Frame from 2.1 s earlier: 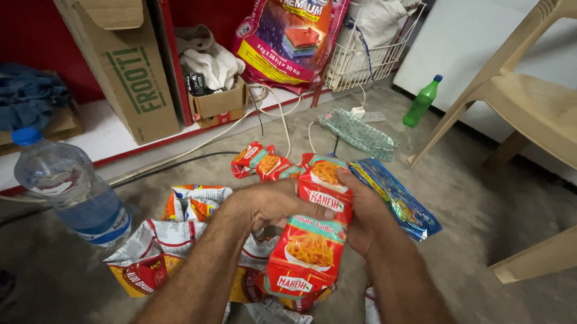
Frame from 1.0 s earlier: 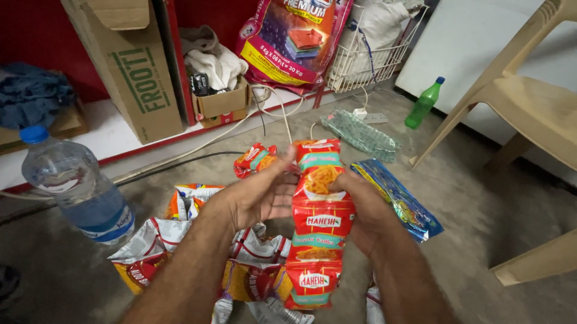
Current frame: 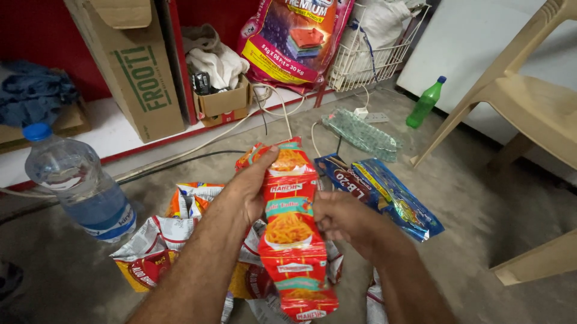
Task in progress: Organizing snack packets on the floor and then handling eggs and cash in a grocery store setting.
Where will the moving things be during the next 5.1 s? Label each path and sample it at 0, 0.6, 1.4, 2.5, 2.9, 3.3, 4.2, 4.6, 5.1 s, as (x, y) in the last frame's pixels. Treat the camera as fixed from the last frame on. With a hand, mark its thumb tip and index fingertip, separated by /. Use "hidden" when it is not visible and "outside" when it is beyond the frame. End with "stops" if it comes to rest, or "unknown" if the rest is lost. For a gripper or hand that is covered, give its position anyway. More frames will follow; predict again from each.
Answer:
strip of red Mahesh snack packets: (290, 221) (300, 220) (304, 226) (308, 226) (302, 231) (291, 231) (311, 240) (316, 240) (318, 242)
left hand: (276, 147)/(293, 158) (299, 183)/(296, 169) (280, 158)/(303, 174) (311, 183)/(315, 196) (283, 156)/(306, 174) (290, 162)/(296, 167) (318, 231)/(324, 223) (311, 265)/(322, 252) (317, 205)/(327, 217)
right hand: (309, 209)/(308, 212) (336, 174)/(318, 184) (308, 192)/(299, 191) (328, 181)/(309, 188) (302, 204)/(294, 193) (292, 240)/(284, 229) (353, 171)/(310, 181) (337, 183)/(325, 186) (330, 189)/(321, 186)

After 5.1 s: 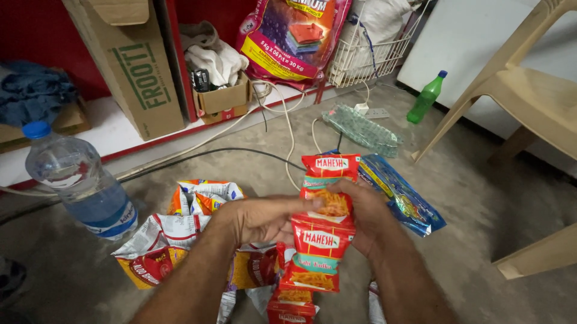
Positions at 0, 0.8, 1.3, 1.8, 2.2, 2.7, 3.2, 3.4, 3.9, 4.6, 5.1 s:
strip of red Mahesh snack packets: (318, 238) (294, 231) (300, 230) (298, 236) (306, 235) (313, 234) (290, 235) (287, 234) (288, 239) (300, 234) (288, 229)
left hand: (316, 202)/(328, 214) (298, 165)/(303, 163) (303, 169)/(309, 157) (310, 186)/(322, 197) (304, 223)/(302, 234) (286, 159)/(303, 193) (292, 161)/(301, 169) (292, 164)/(296, 168) (305, 195)/(316, 177) (292, 161)/(308, 193) (279, 160)/(287, 162)
right hand: (330, 185)/(321, 182) (306, 224)/(293, 216) (312, 220)/(298, 187) (351, 165)/(318, 160) (342, 163)/(329, 166) (330, 175)/(322, 172) (305, 216)/(296, 210) (303, 217)/(297, 220) (350, 167)/(320, 186) (312, 186)/(308, 166) (308, 212)/(301, 196)

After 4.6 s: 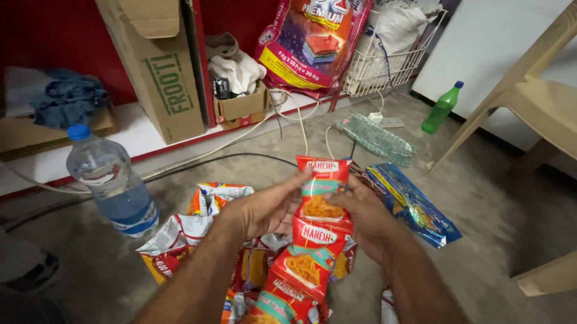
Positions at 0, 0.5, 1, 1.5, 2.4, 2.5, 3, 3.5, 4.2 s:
strip of red Mahesh snack packets: (313, 243) (301, 237) (299, 242) (298, 242) (299, 240) (300, 238) (303, 239) (300, 244) (293, 244)
left hand: (307, 170)/(322, 202) (294, 169)/(302, 171) (318, 178)/(321, 188) (315, 168)/(320, 174) (308, 162)/(316, 170) (309, 163)/(319, 170) (310, 158)/(309, 158) (305, 155)/(318, 165) (298, 167)/(295, 172)
right hand: (326, 196)/(322, 176) (321, 222)/(315, 205) (328, 184)/(325, 179) (317, 186)/(324, 177) (320, 184)/(331, 172) (316, 189)/(333, 167) (329, 177)/(343, 162) (325, 184)/(332, 168) (310, 195)/(324, 172)

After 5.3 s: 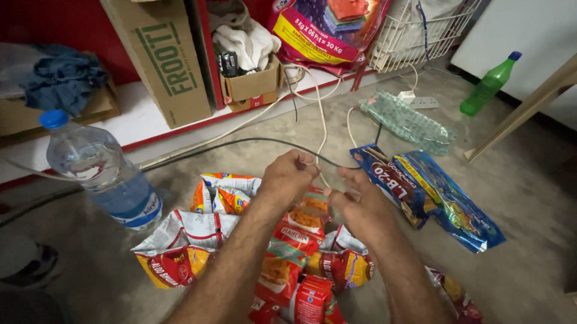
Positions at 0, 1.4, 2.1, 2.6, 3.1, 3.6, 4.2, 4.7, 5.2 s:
left hand: (316, 168)/(309, 164) (291, 218)/(286, 178) unknown

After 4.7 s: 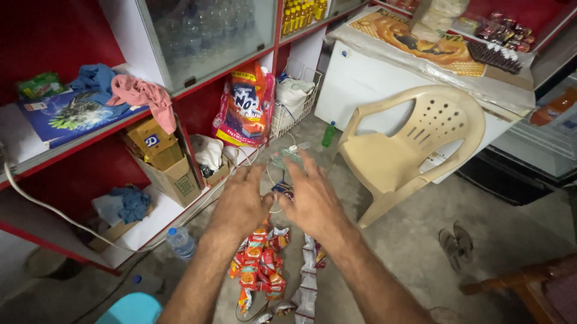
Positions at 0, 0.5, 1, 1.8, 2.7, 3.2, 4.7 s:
left hand: (273, 196)/(262, 164) (278, 192)/(274, 166) (284, 192)/(278, 165) (353, 167)/(345, 140) (457, 111)/(452, 100) (492, 86)/(490, 76) (540, 39)/(537, 30)
right hand: (280, 197)/(289, 154) (286, 196)/(302, 143) (289, 193)/(308, 142) (369, 163)/(379, 135) (469, 117)/(480, 93) (504, 86)/(511, 68) (547, 40)/(549, 33)

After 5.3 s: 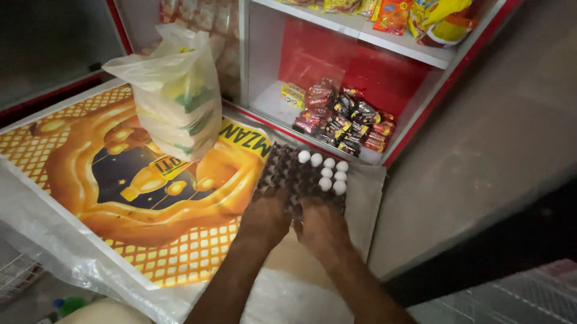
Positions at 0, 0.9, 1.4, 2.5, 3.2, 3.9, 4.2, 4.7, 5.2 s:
white egg: (304, 157) (304, 157) (304, 157) hidden (312, 163) (307, 166) (307, 168) (291, 172) (257, 194)
white egg: (316, 159) (316, 159) (316, 159) hidden (322, 158) (312, 154) (313, 156) (302, 163) (263, 176)
left hand: (285, 213)/(285, 195) (297, 179)/(296, 171) (297, 167)/(298, 155) (318, 158)/(316, 150) (317, 153)/(305, 145) (297, 141)/(297, 150) (297, 147)/(293, 153) (281, 153)/(293, 163) (242, 173)/(253, 170)
right hand: (296, 222)/(303, 205) (303, 190)/(308, 180) (307, 164)/(311, 163) (325, 164)/(328, 153) (311, 150)/(318, 141) (307, 141)/(306, 142) (311, 143)/(304, 143) (306, 148)/(292, 151) (260, 164)/(253, 163)

